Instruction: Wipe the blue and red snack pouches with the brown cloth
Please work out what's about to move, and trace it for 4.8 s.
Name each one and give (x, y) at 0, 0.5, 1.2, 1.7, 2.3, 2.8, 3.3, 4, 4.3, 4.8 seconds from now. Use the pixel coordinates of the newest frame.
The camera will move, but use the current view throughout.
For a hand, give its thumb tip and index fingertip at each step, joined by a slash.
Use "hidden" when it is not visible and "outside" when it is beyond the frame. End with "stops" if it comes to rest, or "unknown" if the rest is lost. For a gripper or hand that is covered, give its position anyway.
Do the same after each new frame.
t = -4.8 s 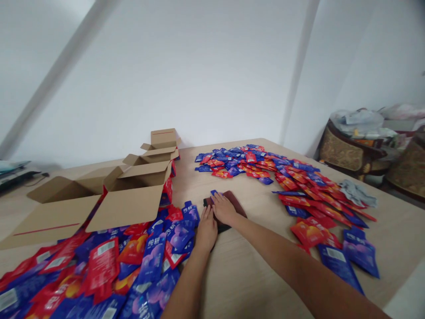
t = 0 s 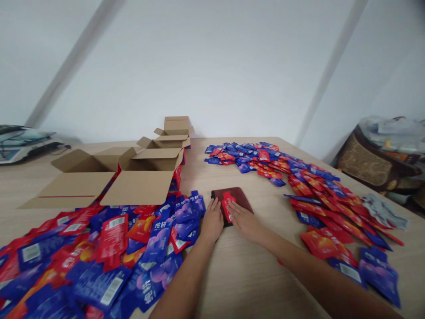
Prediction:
red snack pouch: (229, 206) (235, 220) (229, 194) (233, 211) (226, 197) (238, 190) (232, 202) (195, 216) (202, 204) (202, 204)
right hand: (231, 215)/(225, 203) (234, 237)/(230, 214) (227, 199)/(227, 188) (237, 222)/(230, 207) (226, 197)/(225, 189) (239, 190)/(237, 180) (229, 196)/(230, 189) (225, 176)/(224, 173) (241, 173)/(243, 164) (248, 180)/(246, 176)

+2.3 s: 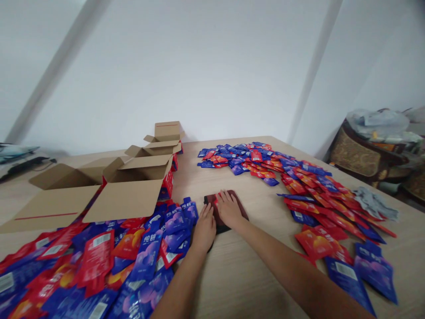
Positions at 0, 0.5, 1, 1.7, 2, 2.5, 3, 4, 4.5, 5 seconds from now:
brown cloth: (225, 211) (224, 211) (220, 212) (227, 210) (227, 210) (227, 210) (230, 213) (249, 203) (217, 201) (216, 205)
red snack pouch: (218, 203) (229, 195) (225, 208) (186, 226) (193, 212) stops
blue snack pouch: hidden (236, 170) (236, 170) (236, 170) (235, 169) (233, 177) (224, 208) (217, 215) (213, 218) (212, 207)
right hand: (219, 203)/(218, 194) (231, 195)/(229, 184) (222, 202)/(223, 194) (217, 181)/(216, 178) (234, 176)/(235, 167) (241, 183)/(239, 179) (240, 202)/(241, 193) (257, 199)/(255, 192) (212, 212)/(208, 200) (213, 211)/(209, 203)

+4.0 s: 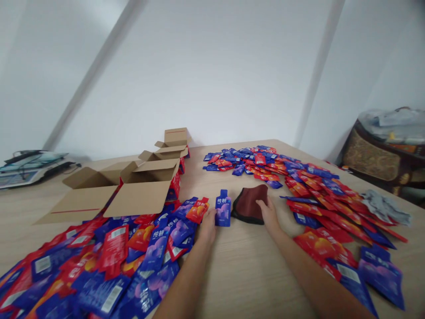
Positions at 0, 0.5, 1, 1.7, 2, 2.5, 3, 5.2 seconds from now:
brown cloth: (251, 204) (220, 201) (219, 205) (245, 216) (236, 224) (240, 226) (240, 222) (234, 239)
blue snack pouch: (219, 214) (215, 216) (215, 207) (228, 222) (224, 235) (225, 232) (227, 232) (233, 225)
right hand: (257, 200)/(257, 194) (215, 211)/(211, 200) (216, 210)/(212, 203) (247, 220)/(243, 205) (238, 231)/(230, 217) (239, 235)/(230, 227) (238, 232)/(230, 225) (234, 243)/(225, 229)

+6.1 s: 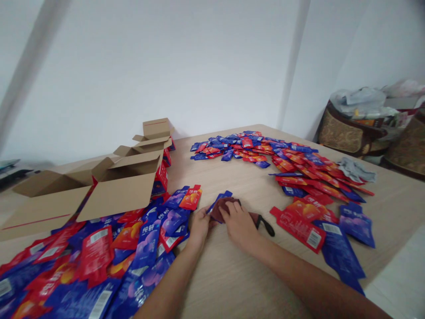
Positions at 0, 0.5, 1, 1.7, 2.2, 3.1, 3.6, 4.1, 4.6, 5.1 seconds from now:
brown cloth: (229, 211) (234, 201) (248, 197) (254, 195) (250, 196) (245, 196) (238, 210) (241, 205) (244, 200) (242, 205)
blue snack pouch: (218, 204) (224, 217) (226, 216) (221, 208) (222, 215) (226, 209) (224, 221) (228, 218) (203, 222) (182, 241)
heap of red and blue pouches: (96, 261) (96, 261) (96, 261) (96, 261) (96, 261) (96, 261) (96, 261) (96, 261) (97, 262) (85, 280)
left hand: (215, 213)/(216, 206) (222, 222)/(219, 214) (221, 219)/(217, 207) (217, 213)/(219, 209) (219, 217)/(216, 208) (224, 220)/(224, 210) (226, 234)/(225, 209) (236, 237)/(229, 204) (216, 206)/(210, 194) (192, 219)/(196, 205)
right hand: (228, 221)/(221, 208) (231, 215)/(223, 204) (242, 203)/(236, 193) (254, 199)/(246, 188) (248, 203)/(239, 196) (250, 204)/(238, 196) (228, 221)/(222, 216) unknown

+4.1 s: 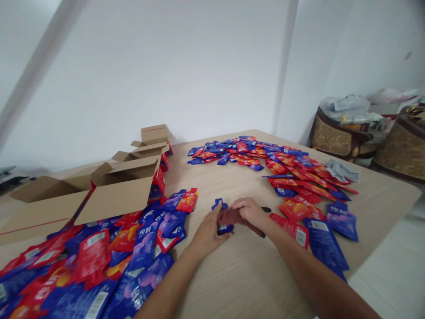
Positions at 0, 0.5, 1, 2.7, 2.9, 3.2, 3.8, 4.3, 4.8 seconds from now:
brown cloth: (235, 205) (238, 200) (236, 205) (259, 161) (287, 161) (277, 173) (238, 187) (231, 197) (231, 199)
red snack pouch: (188, 201) (191, 197) (184, 206) (179, 213) stops
blue snack pouch: (222, 218) (199, 223) (179, 242) hidden hidden hidden hidden hidden hidden
red snack pouch: (290, 229) (290, 229) (290, 229) (271, 211) (258, 201) (228, 197) (216, 197) (218, 202) (220, 206)
heap of red and blue pouches: (93, 265) (96, 263) (83, 281) (93, 261) stops
bunch of red and blue pouches: (310, 223) (310, 223) (310, 223) (300, 206) (287, 199) (255, 187) (226, 176) stops
left hand: (231, 236)/(224, 205) (212, 208)/(206, 196) (189, 220)/(193, 207) (323, 237)/(330, 217) (304, 213)/(303, 196) (264, 196)/(262, 184) (213, 207)/(213, 196) (223, 208)/(214, 188) (224, 210)/(213, 186)

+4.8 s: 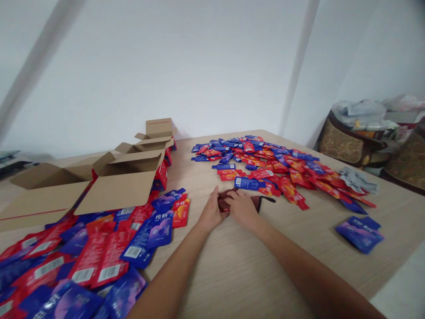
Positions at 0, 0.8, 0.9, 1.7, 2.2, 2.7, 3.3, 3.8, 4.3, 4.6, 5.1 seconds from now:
brown cloth: (236, 201) (238, 200) (238, 203) (258, 190) (238, 200) (237, 204) (249, 202) (249, 203) (259, 197) (233, 204) (239, 201)
red snack pouch: (224, 208) (225, 208) (225, 207) (228, 196) (223, 208) (224, 210) (226, 205) (225, 201) (228, 200) (227, 202) (224, 207)
left hand: (228, 212)/(218, 186) (228, 212)/(219, 186) (228, 212)/(219, 187) (221, 201)/(223, 201) (223, 211)/(224, 208) (222, 208)/(222, 210) (217, 204)/(219, 208) (218, 202)/(218, 204) (219, 203)/(217, 204) (218, 206)/(219, 205) (219, 206)/(220, 205)
right hand: (231, 206)/(226, 202) (235, 205)/(227, 200) (232, 208)/(225, 206) (257, 193)/(249, 188) (235, 208)/(228, 200) (231, 208)/(224, 202) (241, 205)/(235, 200) (243, 206)/(235, 206) (253, 198)/(246, 197) (231, 209)/(223, 201) (235, 207)/(228, 202)

